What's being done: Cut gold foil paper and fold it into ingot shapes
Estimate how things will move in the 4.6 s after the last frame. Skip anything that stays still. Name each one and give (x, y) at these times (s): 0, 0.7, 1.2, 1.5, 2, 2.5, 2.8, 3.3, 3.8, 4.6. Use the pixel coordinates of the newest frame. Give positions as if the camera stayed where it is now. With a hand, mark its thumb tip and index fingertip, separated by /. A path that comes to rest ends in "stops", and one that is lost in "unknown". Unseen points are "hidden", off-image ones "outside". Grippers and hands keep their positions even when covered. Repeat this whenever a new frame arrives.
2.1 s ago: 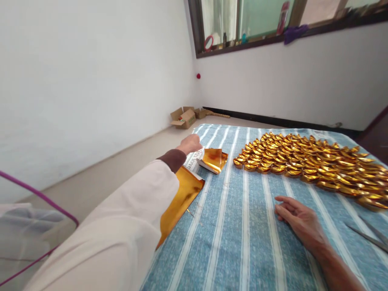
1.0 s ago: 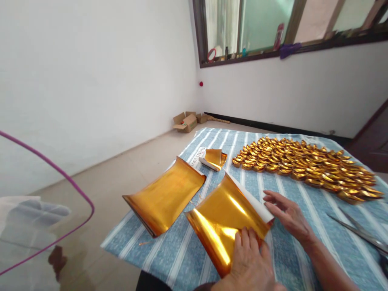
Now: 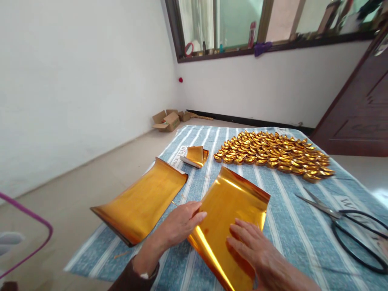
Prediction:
gold foil sheet with white back: (230, 217) (242, 220) (246, 208) (245, 205) (246, 204) (250, 205) (249, 206) (250, 206) (250, 207) (247, 201)
left hand: (205, 214)/(201, 223) (211, 221)/(209, 226) (220, 186)/(218, 183) (222, 186)/(221, 177) (221, 182)/(225, 180) (257, 213)/(249, 199) (255, 210)/(250, 199) (255, 213)/(249, 198) stops
right hand: (237, 289)/(225, 242) (270, 274)/(263, 275) (264, 199)/(260, 202) (264, 197)/(266, 202) (269, 197)/(271, 189) (269, 196)/(271, 187) (269, 195)/(270, 189) (268, 196)/(271, 193) (269, 196)/(272, 198) (261, 202)/(259, 207)

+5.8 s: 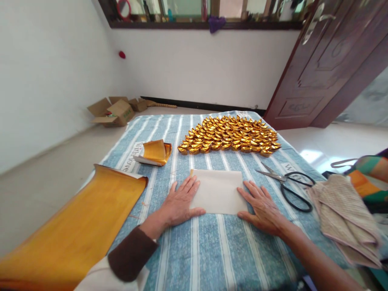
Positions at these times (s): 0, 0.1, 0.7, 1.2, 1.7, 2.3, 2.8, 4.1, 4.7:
gold foil sheet with white back: (216, 192) (216, 191) (212, 189) (213, 182) (215, 182) (216, 180) (216, 181) stops
black-handled scissors: (287, 183) (287, 183) (285, 179) (284, 180) (268, 192) (260, 194) (259, 195) (256, 199) (251, 200)
left hand: (203, 210)/(199, 183) (199, 209)/(197, 182) (193, 207)/(192, 180) (196, 197)/(198, 175) (198, 197)/(199, 175) (222, 197)/(226, 185) (222, 200)/(225, 183) (225, 199)/(226, 183) (226, 199)/(227, 183)
right hand: (240, 212)/(238, 189) (246, 212)/(242, 191) (281, 186)/(285, 184) (281, 187)/(284, 192) (276, 204)/(279, 205) (268, 204)/(269, 207) (264, 206)/(267, 209) (260, 207)/(263, 216) (256, 209)/(259, 218)

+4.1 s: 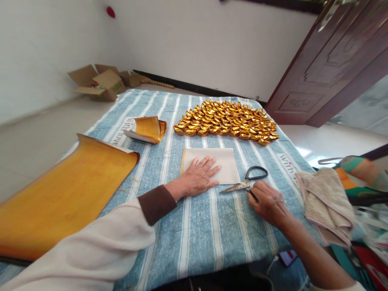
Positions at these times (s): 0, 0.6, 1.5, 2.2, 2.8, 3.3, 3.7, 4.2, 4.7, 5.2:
black-handled scissors: (247, 184) (242, 186) (238, 190) (232, 186) (229, 189) (224, 192) (215, 193) (209, 195) (204, 197) (272, 177)
left hand: (218, 182)/(220, 168) (219, 182)/(221, 168) (217, 179)/(220, 167) (212, 176)/(217, 166) unknown
right hand: (251, 192)/(253, 200) (246, 193)/(249, 202) (242, 197)/(245, 206) (235, 194)/(237, 201) (233, 196)/(235, 205) (228, 197)/(230, 207) (221, 198)/(223, 208) (215, 198)/(217, 208) (210, 201)/(213, 212) (269, 183)/(270, 187)

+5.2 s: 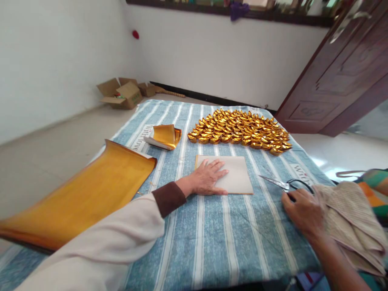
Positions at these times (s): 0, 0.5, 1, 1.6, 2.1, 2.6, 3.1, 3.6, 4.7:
gold foil sheet with white back: (224, 175) (221, 177) (227, 187) (263, 178) (240, 209) (241, 190) (238, 187) (236, 189) (235, 189)
gold foil half sheet: hidden (224, 162) (224, 162) (209, 158) stops
left hand: (227, 195)/(228, 173) (228, 199)/(225, 182) (230, 194)/(229, 189) (212, 166)/(210, 157) (214, 198)/(230, 194) (223, 205)/(226, 210) (226, 195)/(230, 179) (245, 221)/(241, 195) (244, 225)/(241, 196)
right hand: (284, 193)/(285, 198) (252, 193)/(256, 204) (236, 193)/(238, 210) (274, 192)/(273, 203) (257, 206)/(246, 206) (256, 197)/(253, 198) (252, 193)/(254, 178) (252, 195)/(252, 186) (252, 193)/(252, 188)

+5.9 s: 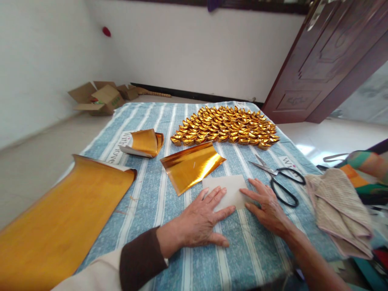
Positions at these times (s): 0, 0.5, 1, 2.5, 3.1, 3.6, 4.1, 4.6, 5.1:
gold foil sheet with white back: (226, 192) (225, 193) (226, 193) (236, 190) (227, 191) (227, 191) (228, 193) stops
black-handled scissors: (278, 176) (278, 176) (278, 176) (274, 194) (270, 200) (266, 200) (269, 204) (273, 211) (268, 210)
left hand: (229, 251)/(235, 209) (204, 253)/(214, 215) (210, 225)/(208, 216) (237, 196)/(240, 172) (243, 204)/(244, 193) (245, 206)/(247, 192) (245, 206)/(247, 191) (246, 207)/(247, 191) (248, 208)/(248, 192)
right hand: (248, 202)/(241, 190) (251, 203)/(244, 191) (255, 202)/(247, 189) (289, 206)/(288, 206) (285, 213)/(279, 211) (275, 212)/(276, 216) (276, 215)/(276, 222) (283, 223)/(280, 229) (275, 222)/(274, 226)

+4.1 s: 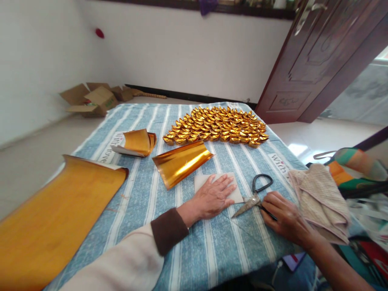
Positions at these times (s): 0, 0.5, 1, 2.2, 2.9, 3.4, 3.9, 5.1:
black-handled scissors: (256, 199) (259, 206) (255, 205) (250, 204) (247, 209) (241, 210) (238, 213) (220, 216)
left hand: (234, 202)/(237, 188) (235, 202)/(237, 188) (236, 203)/(237, 189) (229, 197)/(238, 189) (230, 197)/(238, 189) (230, 197)/(238, 189) (230, 197)/(238, 189) (228, 194)/(237, 186)
right hand: (263, 209)/(262, 216) (269, 216)/(266, 222) (262, 216)/(260, 219) (257, 216)/(255, 221) (254, 221)/(252, 226) (248, 222)/(246, 230) (243, 224)/(241, 232) (228, 228)/(228, 241)

